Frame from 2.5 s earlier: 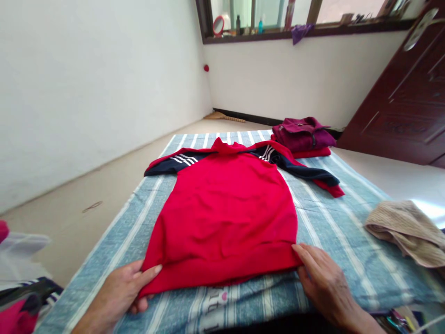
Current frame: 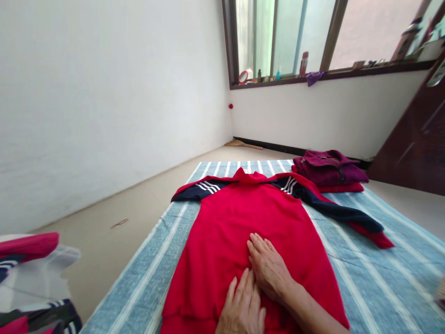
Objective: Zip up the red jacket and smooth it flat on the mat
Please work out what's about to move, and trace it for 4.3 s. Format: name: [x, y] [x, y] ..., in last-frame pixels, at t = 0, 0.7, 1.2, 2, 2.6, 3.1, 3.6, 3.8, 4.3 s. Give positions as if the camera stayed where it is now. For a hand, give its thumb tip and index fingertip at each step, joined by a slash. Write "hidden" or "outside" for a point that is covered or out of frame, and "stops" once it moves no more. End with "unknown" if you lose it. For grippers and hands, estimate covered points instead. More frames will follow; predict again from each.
left hand: [260, 307]/[262, 282] [249, 234]/[253, 233] [247, 231]/[252, 225] [252, 230]/[256, 226] [252, 230]/[257, 222] [251, 229]/[255, 221] [246, 229]/[251, 220] [245, 227]/[247, 219] [241, 229]/[246, 221]

